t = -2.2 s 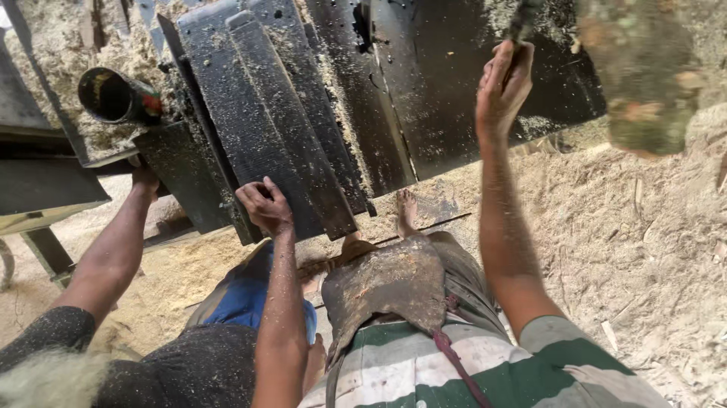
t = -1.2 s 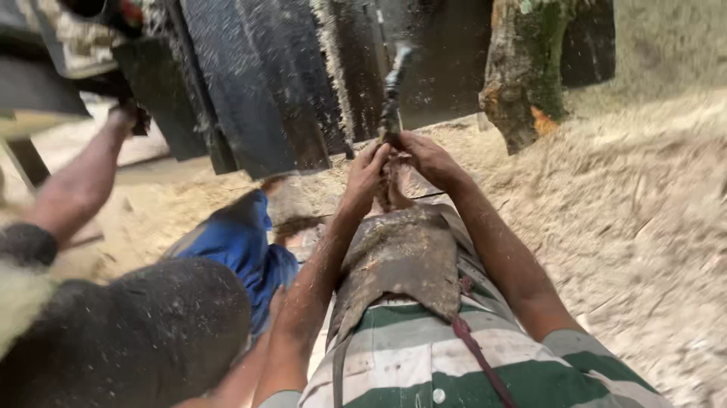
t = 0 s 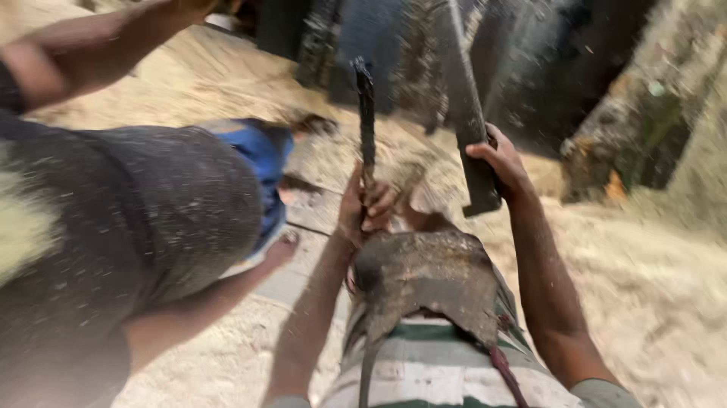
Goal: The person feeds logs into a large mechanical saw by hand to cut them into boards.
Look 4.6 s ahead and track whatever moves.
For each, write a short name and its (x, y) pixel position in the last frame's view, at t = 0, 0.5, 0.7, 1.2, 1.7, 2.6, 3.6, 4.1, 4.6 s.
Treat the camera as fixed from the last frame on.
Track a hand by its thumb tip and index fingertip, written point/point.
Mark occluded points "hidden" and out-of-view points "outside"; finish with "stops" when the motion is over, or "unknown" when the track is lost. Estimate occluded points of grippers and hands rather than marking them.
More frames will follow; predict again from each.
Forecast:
oily black swab stick: (367, 130) (478, 166) (465, 160) (471, 142) (470, 145) (473, 145) (447, 150) (464, 149) (448, 135)
long dark wooden plank: (463, 96) (595, 214) (689, 244) (538, 186) outside (594, 224) (554, 191) (687, 312) (534, 199)
left hand: (358, 159)/(366, 198) (453, 192)/(449, 196) (437, 177)/(438, 179) (443, 166)/(437, 172) (444, 165)/(437, 167) (442, 164)/(433, 169) (427, 170)/(424, 170) (434, 170)/(425, 176) (421, 169)/(418, 176)
right hand: (467, 145)/(474, 122) (535, 271)/(550, 252) (569, 281)/(593, 253) (498, 227)/(512, 221) (548, 228)/(555, 215) (520, 225)/(527, 217) (518, 220)/(527, 211) (518, 215)/(528, 198) (515, 231)/(518, 233)

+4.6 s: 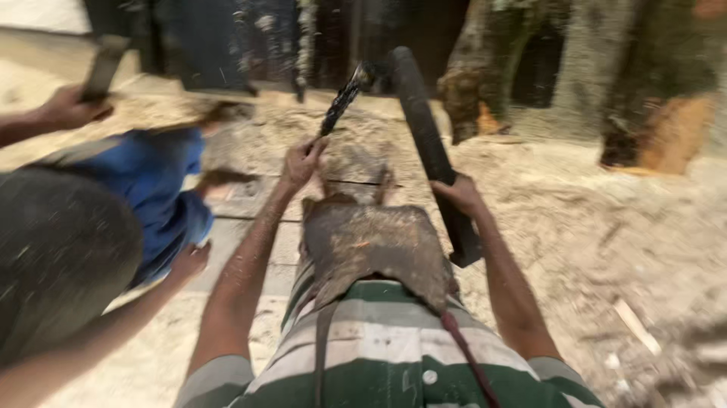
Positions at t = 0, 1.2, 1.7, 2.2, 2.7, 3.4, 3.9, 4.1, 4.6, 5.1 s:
oily black swab stick: (342, 104) outside outside outside hidden hidden outside stops
long dark wooden plank: (434, 153) outside stops
short flat gauge strip: (104, 68) hidden hidden hidden hidden outside outside outside outside hidden
left hand: (323, 145)/(324, 154) outside outside outside outside outside outside outside outside outside
right hand: (433, 191)/(440, 193) (273, 49)/(289, 30) (284, 69)/(295, 56) (283, 75)/(294, 63) (311, 84)/(322, 71) (303, 86)/(315, 80) (302, 87)/(316, 82) (303, 87)/(317, 83) (310, 88)/(323, 85) (317, 69)/(321, 60)

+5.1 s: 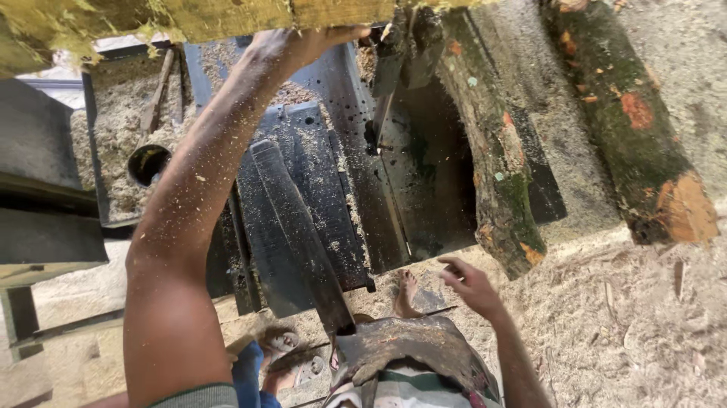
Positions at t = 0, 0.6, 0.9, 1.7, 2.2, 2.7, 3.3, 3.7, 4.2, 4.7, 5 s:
slender curved mossy log: (494, 130) (494, 130) (494, 130) (494, 130) (494, 130) (494, 130) (494, 130) (531, 169) (543, 135) (529, 147) (500, 177)
left hand: (352, 38)/(332, 4) (341, 23)/(318, 3) (337, 23)/(317, 5) (327, 29)/(313, 16) (324, 32)/(314, 21) (334, 44)/(329, 35) (264, 237)/(251, 232) (295, 259)/(279, 251) (560, 225)/(504, 218) (556, 249)/(488, 249) (489, 261)/(465, 265)
right hand: (445, 274)/(441, 263) (468, 247)/(529, 220) (467, 248)/(526, 220) (468, 245)/(528, 219) (468, 242)/(527, 217) (471, 237)/(530, 212) (468, 229)/(526, 200) (539, 239)/(562, 226) (544, 223)/(521, 219) (553, 245)/(539, 245) (523, 300)/(544, 286)

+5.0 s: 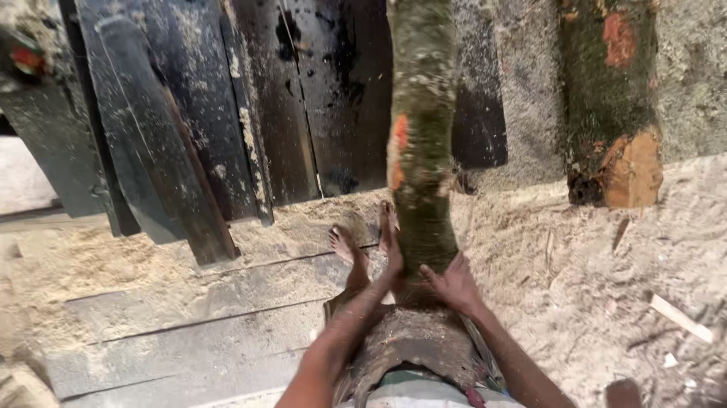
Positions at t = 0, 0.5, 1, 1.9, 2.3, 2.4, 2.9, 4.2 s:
slender curved mossy log: (423, 125) (366, 124) (351, 170) (350, 231) (374, 227) (372, 225) (374, 186) (376, 66)
left hand: (405, 218)/(384, 219) (393, 236)/(385, 238) (374, 277)/(380, 269) (418, 361)/(383, 323) (441, 353)/(385, 308) (443, 346)/(400, 307) (439, 310)/(403, 277) (449, 171)/(379, 160)
right hand: (432, 261)/(457, 246) (412, 220)/(423, 217) (384, 265)/(416, 224) (397, 320)/(414, 274) (416, 309)/(429, 260) (418, 308)/(429, 257) (415, 274)/(428, 221) (423, 103)/(428, 94)

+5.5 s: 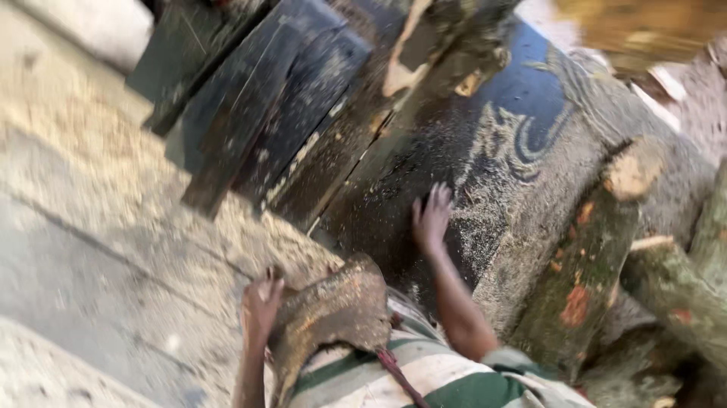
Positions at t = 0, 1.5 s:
slender curved mossy log: (437, 45) (409, 134)
left hand: (280, 282)/(261, 274) (326, 203)/(324, 193)
right hand: (419, 199)/(440, 184) (342, 205)/(400, 212)

